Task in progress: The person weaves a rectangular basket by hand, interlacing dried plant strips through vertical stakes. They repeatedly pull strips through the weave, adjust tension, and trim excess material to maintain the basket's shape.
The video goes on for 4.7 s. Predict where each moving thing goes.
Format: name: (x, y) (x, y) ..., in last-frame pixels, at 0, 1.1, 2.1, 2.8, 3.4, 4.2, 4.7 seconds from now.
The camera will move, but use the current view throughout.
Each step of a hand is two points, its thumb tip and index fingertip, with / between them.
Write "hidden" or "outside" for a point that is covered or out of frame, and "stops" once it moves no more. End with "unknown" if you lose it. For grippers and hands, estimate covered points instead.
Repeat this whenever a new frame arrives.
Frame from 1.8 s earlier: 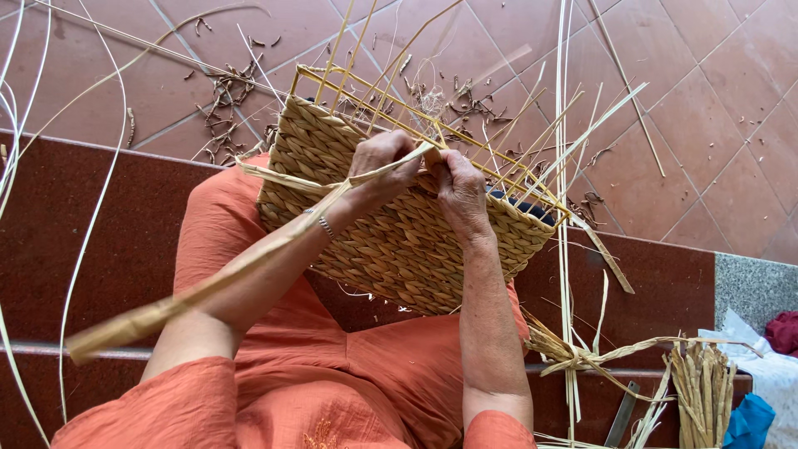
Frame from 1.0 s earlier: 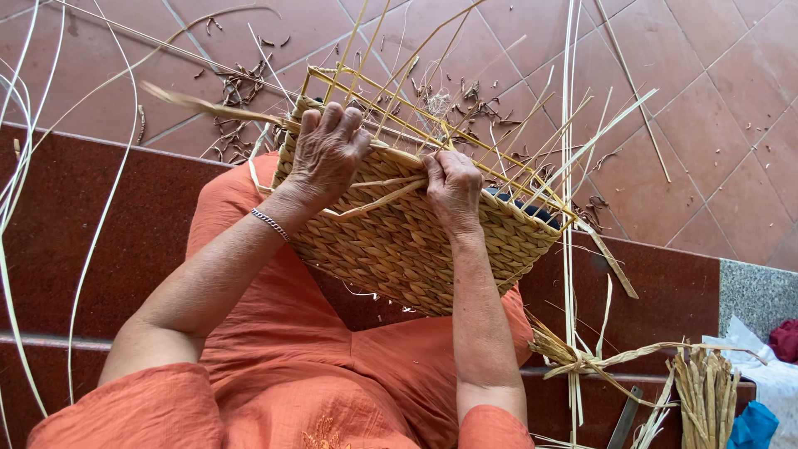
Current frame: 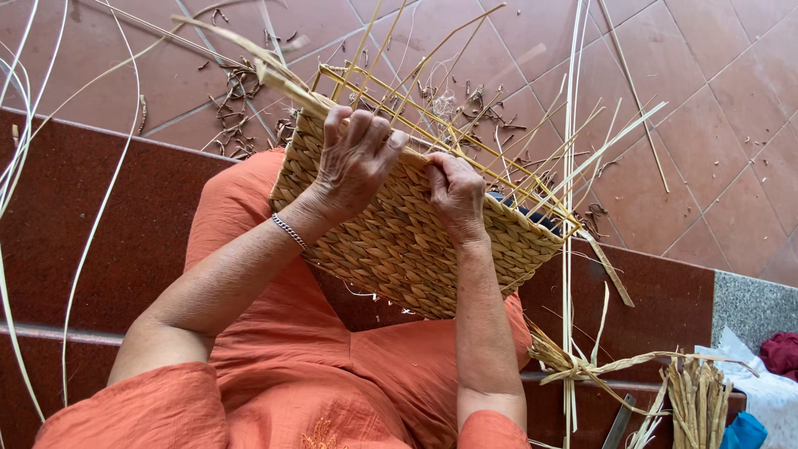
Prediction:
dried weaving strips: (305, 97) (329, 150) (293, 115) (254, 77) (430, 80) (331, 65) (324, 137)
left hand: (395, 148)/(397, 137) (414, 145)/(413, 148) (372, 148)/(366, 136) (316, 114)/(313, 107) (423, 129)/(415, 119) (392, 159)/(406, 145) (365, 141)/(364, 137)
right hand: (424, 164)/(424, 153) (431, 156)/(432, 150) (422, 146)/(446, 132) (409, 160)/(408, 148) (419, 164)/(424, 148) (412, 153)/(410, 147) (416, 139)/(419, 141)

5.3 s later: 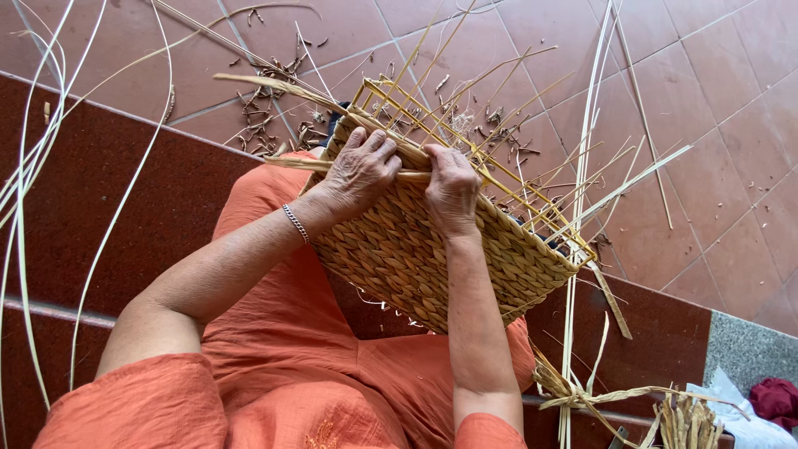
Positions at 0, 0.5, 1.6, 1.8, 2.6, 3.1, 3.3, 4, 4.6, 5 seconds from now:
rectangular woven basket: (426, 232) (429, 234) (426, 233) (425, 231) (425, 233) (434, 260) (436, 262) (454, 264) stops
dried weaving strips: (330, 106) (369, 51) (327, 123) (334, 139) (314, 129) (315, 163) (321, 160) (379, 182) (353, 174) (359, 124)
left hand: (393, 173)/(392, 158) (414, 158)/(421, 144) (400, 149)/(402, 130) (396, 140)/(392, 133) (374, 135)/(347, 114) (369, 175)/(341, 159) (369, 176)/(344, 159) (366, 172)/(346, 161) (365, 191)/(366, 187) (402, 202)/(420, 189)
right hand: (434, 154)/(429, 146) (433, 158)/(432, 153) (424, 153)/(424, 149) (428, 149)/(428, 149) (539, 285)/(553, 281) (544, 299)/(554, 291) (548, 302)/(561, 296) (450, 203)/(455, 204) (433, 210)/(438, 192) (440, 202)/(441, 196)

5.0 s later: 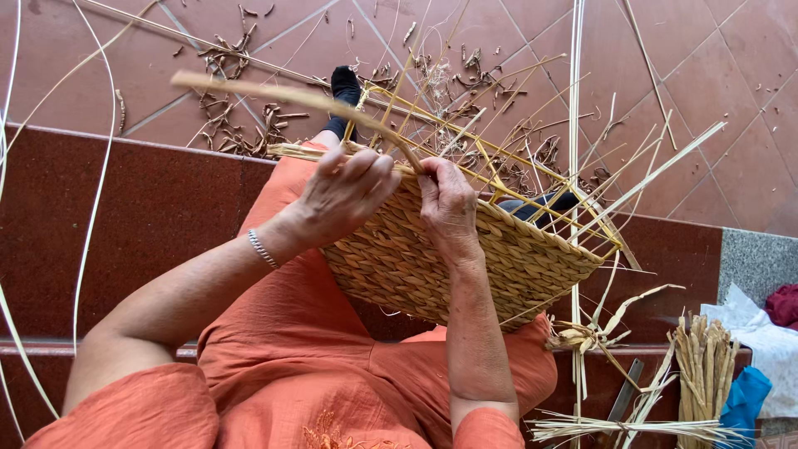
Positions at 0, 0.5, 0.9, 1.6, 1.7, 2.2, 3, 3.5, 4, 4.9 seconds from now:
dried weaving strips: (318, 102) (357, 67) (305, 93) (329, 139) (306, 121) (284, 103) (328, 118) (326, 96) (282, 121) (295, 120)
left hand: (380, 179)/(396, 162) (396, 147)/(399, 152) (366, 149)/(363, 131) (331, 140)/(323, 133) (347, 168)/(337, 161) (356, 141)/(356, 140) (395, 131)/(400, 115) (361, 145)/(377, 158) (352, 139)/(338, 130) (355, 128)/(350, 125)
right hand: (420, 171)/(420, 165) (420, 165)/(420, 158) (410, 169)/(408, 162) (414, 151)/(424, 153) (413, 153)/(413, 153) (403, 168)/(401, 153) (410, 154)/(412, 150) (408, 150)/(410, 145) (403, 149)/(407, 152) (403, 157)/(403, 145)

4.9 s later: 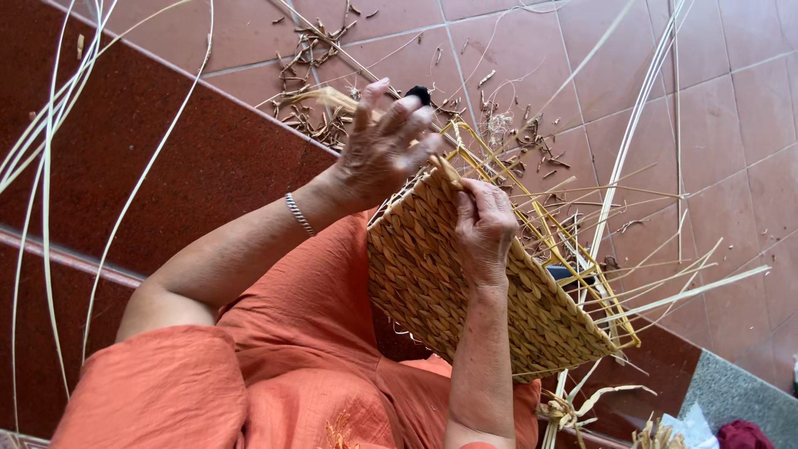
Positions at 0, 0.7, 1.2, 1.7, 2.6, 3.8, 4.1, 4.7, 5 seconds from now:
dried weaving strips: (380, 122) (410, 169) (413, 231) (412, 228) (413, 242) (387, 221) (383, 220) (382, 211) (383, 175)
left hand: (434, 150)/(430, 145) (441, 178)/(425, 183) (455, 181)/(453, 201) (451, 162)/(449, 148) (439, 197)/(439, 196) (454, 187)/(463, 169) (444, 167)/(423, 166) (399, 225)/(390, 205) (373, 179)/(370, 173)
right hand: (463, 189)/(467, 178) (503, 194)/(503, 190) (516, 201)/(515, 198) (512, 204)/(513, 199) (511, 201)/(510, 199) (464, 188)/(465, 177) (469, 179)/(473, 178) (463, 183)/(470, 186) (504, 286)/(511, 290)

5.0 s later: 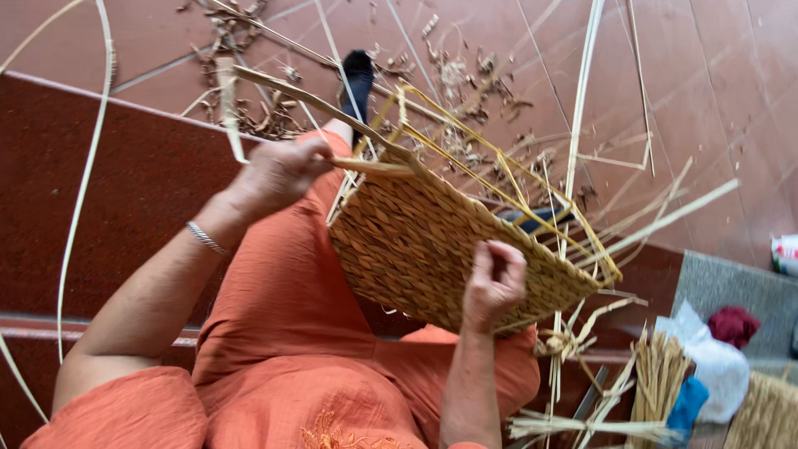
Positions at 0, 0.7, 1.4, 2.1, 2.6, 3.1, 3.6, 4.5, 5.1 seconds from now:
rectangular woven basket: (449, 237) (449, 237) (449, 237) (449, 237) (462, 250) stops
dried weaving strips: (337, 162) (338, 135) (337, 154) (337, 154) (345, 168) (348, 173) (349, 177) (301, 105) (393, 197)
long dried plant strip: hidden (544, 348) (523, 350) (240, 146) (143, 55) (262, 96) (266, 75) (258, 89) (249, 120)
left hand: (329, 167)/(325, 161) (293, 154)/(305, 156) (402, 273)/(427, 277) (194, 78)/(214, 78) (333, 109)/(321, 98) (401, 149)/(394, 140) (418, 167)/(407, 156) (258, 65)/(246, 65) (400, 168)/(405, 154)
right hand: (486, 245)/(493, 248) (554, 353)/(556, 354) (504, 360)/(495, 368) (445, 314)/(424, 326) (422, 170)/(425, 150) (420, 161)/(424, 157) (424, 154)/(430, 150) (399, 162)/(402, 147) (410, 169)/(412, 162)

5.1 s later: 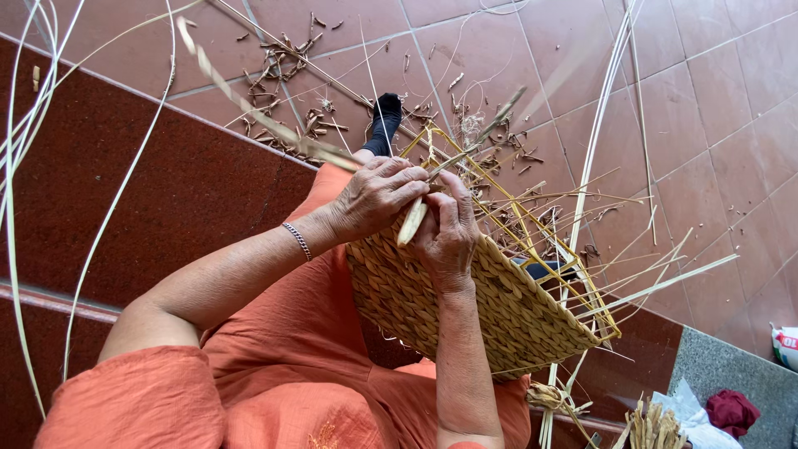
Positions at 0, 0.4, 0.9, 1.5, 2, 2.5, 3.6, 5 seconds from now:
dried weaving strips: (411, 222) (401, 197) (417, 157) (387, 131) (357, 107) (353, 118) (358, 124) (492, 128)
long dried plant strip: (289, 137) (307, 185) (326, 175) (330, 173) (316, 174) (307, 170) (307, 181) (398, 104)
left hand: (418, 199)/(425, 186) (414, 156)/(422, 160) (415, 127)/(410, 135) (355, 70)/(351, 70) (310, 39)/(312, 47) (390, 189)/(379, 179) (408, 174)/(412, 162) (424, 156)/(415, 143)
right hand: (428, 201)/(431, 195) (400, 201)/(421, 197) (442, 203)/(447, 203) (434, 183)/(441, 183) (430, 178)/(431, 170) (431, 181)/(428, 182) (416, 175)/(422, 153) (433, 169)/(435, 158)

